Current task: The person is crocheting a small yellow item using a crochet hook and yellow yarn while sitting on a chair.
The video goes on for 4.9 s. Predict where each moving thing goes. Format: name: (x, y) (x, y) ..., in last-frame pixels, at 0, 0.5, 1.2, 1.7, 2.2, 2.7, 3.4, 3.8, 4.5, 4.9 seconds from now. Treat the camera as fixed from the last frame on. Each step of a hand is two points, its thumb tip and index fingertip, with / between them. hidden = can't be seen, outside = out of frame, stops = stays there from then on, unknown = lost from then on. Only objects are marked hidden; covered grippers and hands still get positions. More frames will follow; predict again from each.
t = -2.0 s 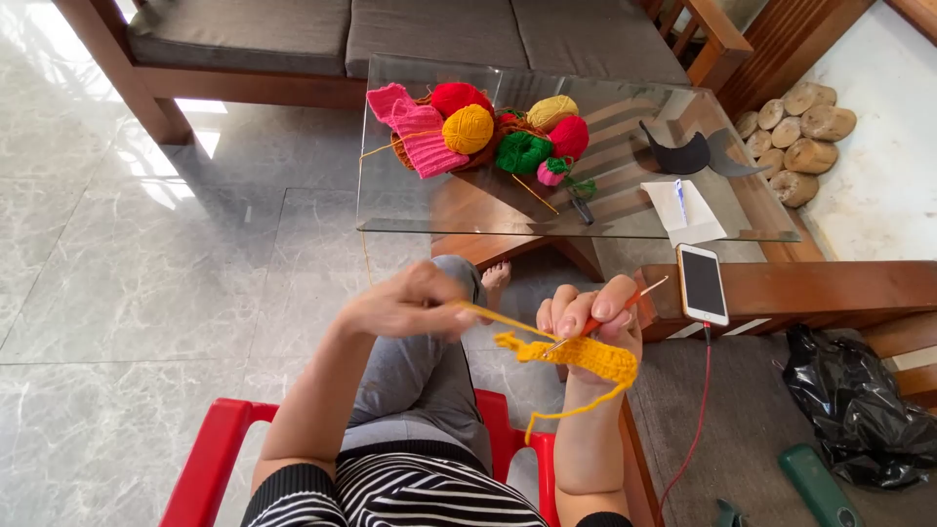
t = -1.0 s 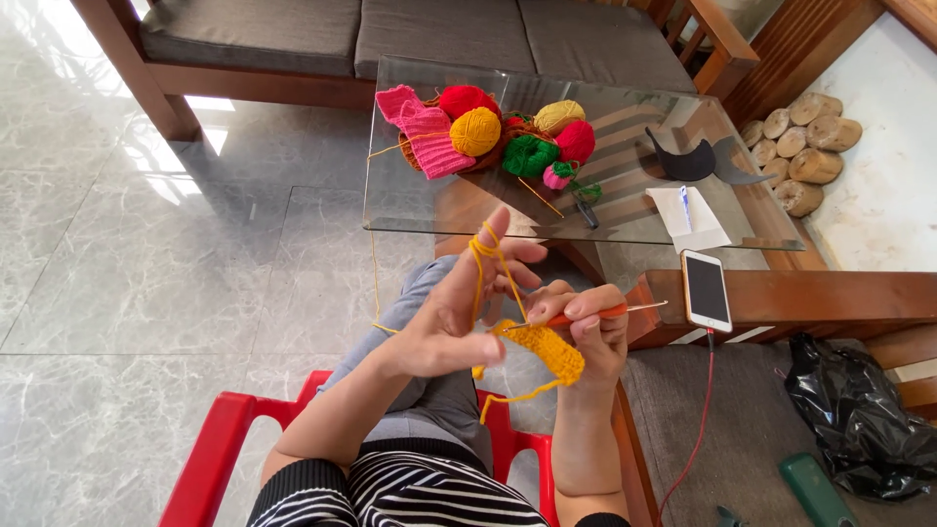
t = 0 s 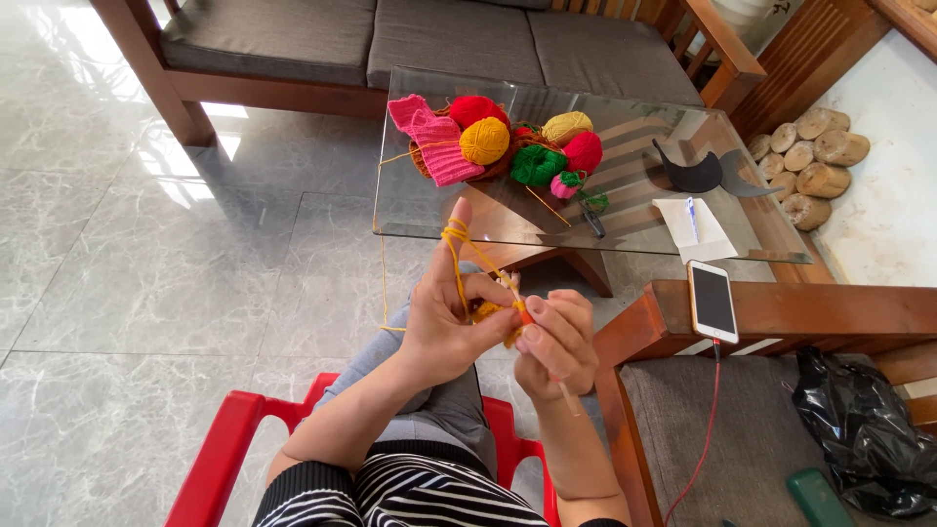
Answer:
orange-handled crochet hook: (539, 343) (581, 352) (589, 363) (587, 364) (588, 367) (572, 333) (589, 314) (583, 330) (588, 322) (585, 338)
small yellow crochet piece: (501, 318) (508, 333) (482, 345) (475, 345) (472, 341) (522, 334) (532, 314) (524, 319) (513, 334) (508, 332)
left hand: (521, 321)/(461, 212) (513, 336)/(474, 210) (491, 352)/(529, 257) (492, 347)/(526, 278) (486, 339)/(522, 271) (527, 337)/(516, 261) (535, 331)/(517, 240) (533, 333)/(529, 254) (508, 341)/(519, 279) (504, 329)/(511, 304)
right hand: (516, 343)/(519, 339) (571, 354)/(561, 339) (585, 369)/(572, 354) (573, 372)/(559, 355) (567, 372)/(559, 355) (557, 338)/(548, 328) (578, 311)/(570, 305) (582, 339)/(571, 323) (586, 326)/(572, 318) (567, 338)/(559, 330)

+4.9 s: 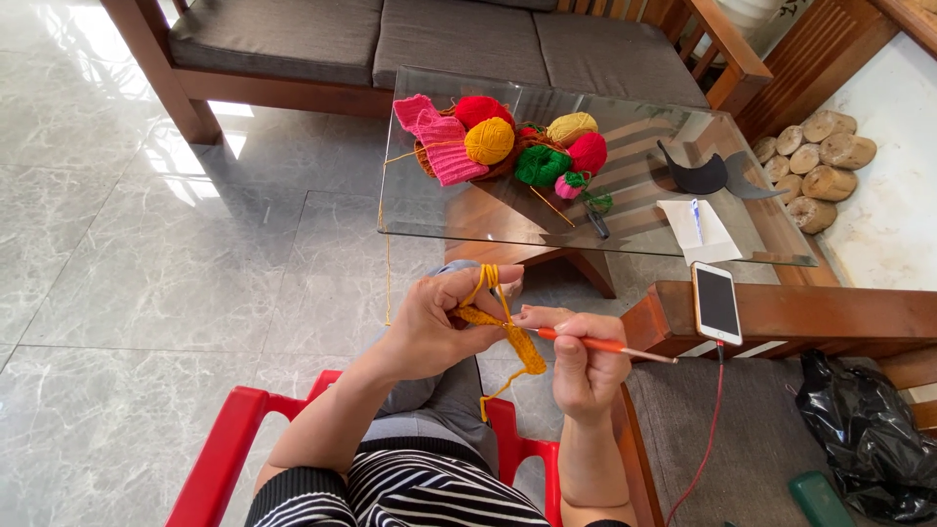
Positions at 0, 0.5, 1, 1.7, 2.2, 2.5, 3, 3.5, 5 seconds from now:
orange-handled crochet hook: (589, 341) (543, 359) (561, 368) (569, 322) (576, 320) (580, 318) (575, 320) (541, 336) (556, 320)
small yellow crochet piece: (511, 334) (496, 295) (502, 312) (515, 326) (510, 297) (525, 319) (525, 341) (498, 294) (520, 332)
left hand: (508, 330)/(515, 306) (517, 292)/(509, 254) (505, 321)/(500, 245) (519, 337)/(518, 271) (544, 323)/(523, 247) (516, 318)/(523, 280) (512, 327)/(533, 291) (524, 297)/(513, 247) (502, 330)/(512, 285)
right hand: (570, 340)/(562, 332) (520, 351)/(531, 338) (542, 372)/(547, 351) (560, 325)/(549, 318) (570, 319)/(563, 308) (580, 317)/(571, 311) (583, 320)/(568, 315) (519, 320)/(526, 309) (566, 321)/(553, 313)

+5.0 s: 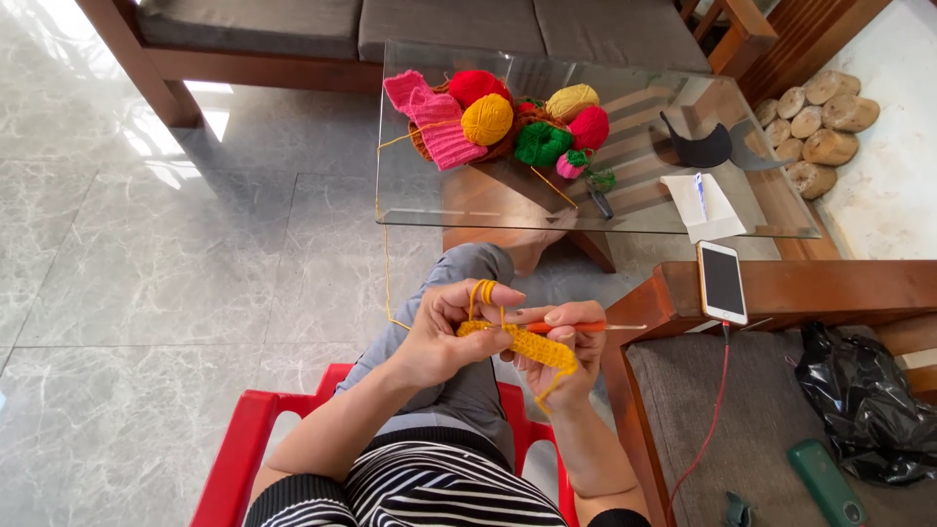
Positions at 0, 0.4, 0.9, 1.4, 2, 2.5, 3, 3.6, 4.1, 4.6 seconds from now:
orange-handled crochet hook: (562, 328) (517, 343) (459, 388) (476, 377) (499, 389) (485, 420) (481, 421) (487, 389) (514, 411) (490, 395)
small yellow crochet piece: (527, 343) (479, 348) (425, 355) (434, 369) (434, 385) (413, 390) (397, 396) (432, 384) (461, 434) (431, 404)
left hand: (509, 343)/(516, 297) (470, 340)/(474, 294) (450, 361)/(451, 306) (436, 367)/(446, 310) (430, 376)/(453, 322) (414, 383)/(450, 332) (406, 386)/(441, 361) (444, 392)/(464, 333) (424, 332)/(426, 337) (425, 316)/(433, 309)
right hand: (572, 329)/(558, 321) (519, 345)/(510, 337) (441, 376)/(441, 375) (471, 376)/(465, 368) (501, 395)/(493, 388) (468, 435)/(461, 419) (464, 427)/(460, 414) (479, 390)/(472, 381) (524, 420)/(510, 416) (485, 401)/(475, 400)

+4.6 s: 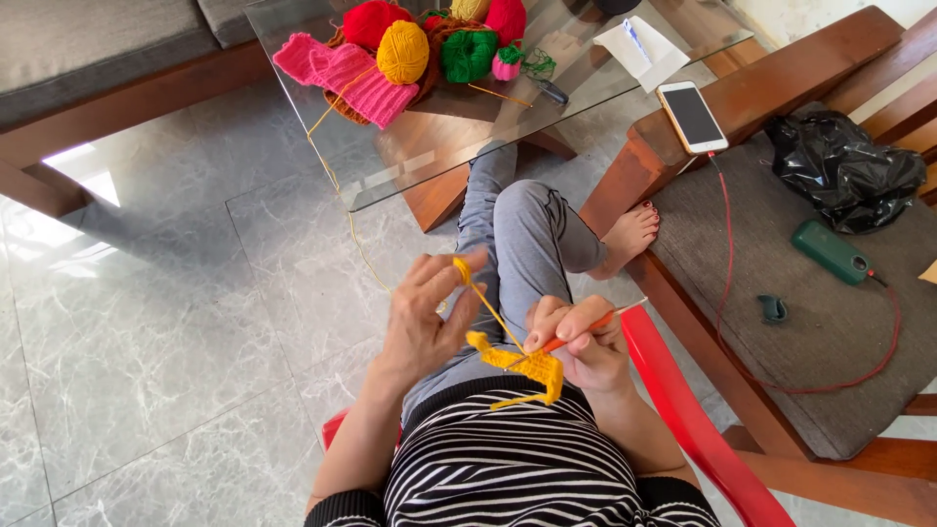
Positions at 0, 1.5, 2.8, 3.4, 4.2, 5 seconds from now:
orange-handled crochet hook: (580, 332) (558, 349) (585, 353) (572, 332) (571, 302) (569, 337)
small yellow crochet piece: (527, 365) (502, 338) (482, 365) (519, 339) (520, 332) (498, 333)
left hand: (484, 286)/(488, 275) (525, 350)/(479, 244) (488, 364)/(523, 306) (530, 344)/(515, 280) (525, 342)/(521, 306) (503, 328)/(490, 331)
right hand: (580, 340)/(566, 342) (540, 359)/(532, 347) (586, 366)/(570, 354) (567, 338)/(551, 329) (585, 300)/(569, 304) (548, 335)/(545, 329)

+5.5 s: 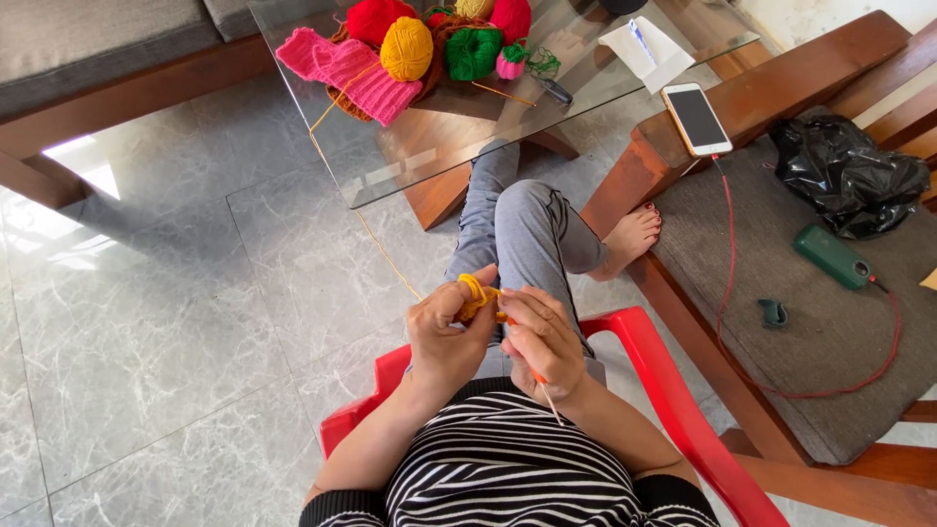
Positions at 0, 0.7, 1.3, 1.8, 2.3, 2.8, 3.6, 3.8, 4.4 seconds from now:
orange-handled crochet hook: (527, 351) (552, 373) (577, 312) (578, 311) (585, 342) (563, 373) (528, 367) (533, 363) (564, 301)
small yellow crochet piece: (485, 305) (501, 338) (504, 332) (508, 326) (506, 325) (499, 324) (492, 318) (493, 320) (520, 315)
left hand: (493, 297)/(481, 311) (508, 345)/(507, 281) (509, 331)/(503, 307) (512, 320)/(510, 300) (509, 317)/(503, 294) (513, 314)/(496, 298) (502, 299)/(488, 276) (511, 305)/(495, 275) (519, 316)/(513, 287)
right hand: (501, 345)/(506, 335) (531, 376)/(533, 360) (582, 318)/(568, 315) (580, 319)/(567, 313) (574, 348)/(564, 336) (542, 379)/(542, 366) (511, 366)/(513, 357) (514, 367)/(517, 355) (570, 298)/(556, 299)

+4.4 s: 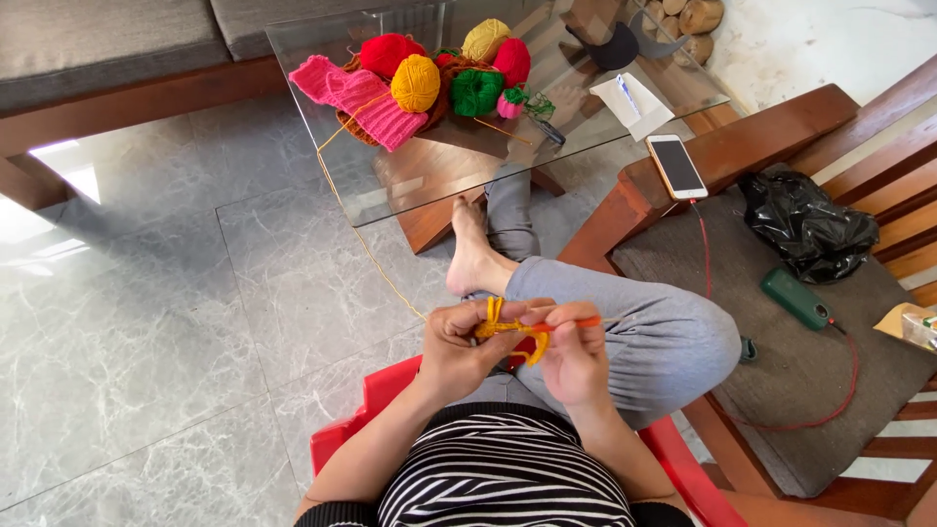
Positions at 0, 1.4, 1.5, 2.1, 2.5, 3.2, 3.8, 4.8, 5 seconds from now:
orange-handled crochet hook: (564, 325) (614, 284) (616, 274) (627, 275) (689, 272) (601, 349) (570, 334) (543, 352) (518, 364)
small yellow crochet piece: (521, 337) (569, 313) (571, 305) (576, 318) (650, 308) (574, 388) (544, 375) (489, 331) (482, 335)
left hand: (521, 338)/(516, 309) (354, 247)/(354, 245) (349, 246)/(336, 223) (478, 363)/(494, 343) (423, 327)/(438, 350) (454, 300)/(485, 265) (478, 326)/(483, 259) (507, 327)/(457, 259) (509, 339)/(465, 253)
right hand: (570, 323)/(556, 323) (617, 289)/(601, 288) (619, 278)/(605, 276) (643, 280)/(621, 284) (705, 279)/(684, 281) (609, 368)/(589, 370) (571, 351)/(554, 349) (519, 347)/(515, 337) (498, 357)/(501, 360)

